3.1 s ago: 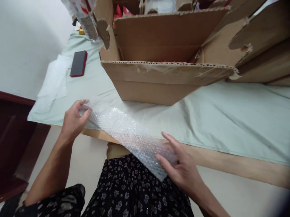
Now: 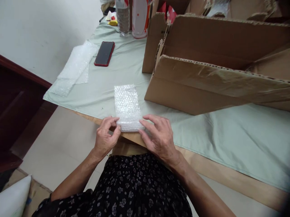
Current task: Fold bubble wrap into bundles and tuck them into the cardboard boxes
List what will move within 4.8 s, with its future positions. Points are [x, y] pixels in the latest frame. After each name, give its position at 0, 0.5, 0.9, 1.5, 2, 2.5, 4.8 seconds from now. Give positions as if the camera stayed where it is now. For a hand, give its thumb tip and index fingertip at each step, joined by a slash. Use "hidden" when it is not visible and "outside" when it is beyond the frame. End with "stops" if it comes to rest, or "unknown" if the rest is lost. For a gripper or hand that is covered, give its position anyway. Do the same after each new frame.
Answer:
clear bubble wrap strip: [128, 110] [131, 113] [132, 112] [134, 119] [133, 122] [138, 119] hidden
open cardboard box with snack packets: [212, 69] [212, 69] [212, 69] [212, 69] [212, 69] [212, 69] [214, 80]
left hand: [118, 125]/[120, 119] [124, 131]/[125, 125] [123, 121]/[124, 117] [129, 124]/[129, 117] [128, 124]/[128, 115] [122, 124]/[119, 114] [163, 90]/[178, 85]
right hand: [140, 128]/[136, 122] [139, 128]/[135, 126] [138, 127]/[135, 121] [139, 129]/[137, 119] [138, 129]/[138, 125] [144, 123]/[142, 117] unknown

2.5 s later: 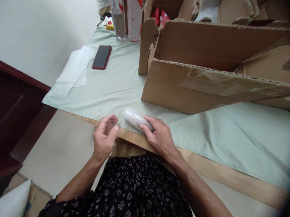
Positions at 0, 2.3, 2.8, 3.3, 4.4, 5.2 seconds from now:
clear bubble wrap strip: [135, 119] hidden hidden [219, 74] stops
open cardboard box with snack packets: [208, 71] [211, 75] [210, 71] [203, 74] [199, 120] [115, 84]
left hand: [118, 125]/[116, 115] [157, 91]/[170, 86] [156, 93]/[171, 84] [149, 93]/[142, 66] [158, 122]/[153, 109] unknown

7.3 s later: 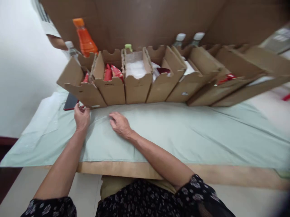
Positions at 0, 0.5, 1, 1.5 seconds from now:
left hand: [88, 108]/[81, 103] [110, 135]/[108, 126] [114, 141]/[112, 131] [146, 139]/[143, 128]
right hand: [111, 121]/[107, 116] [135, 138]/[133, 130] [188, 141]/[186, 132] [188, 151]/[184, 140]

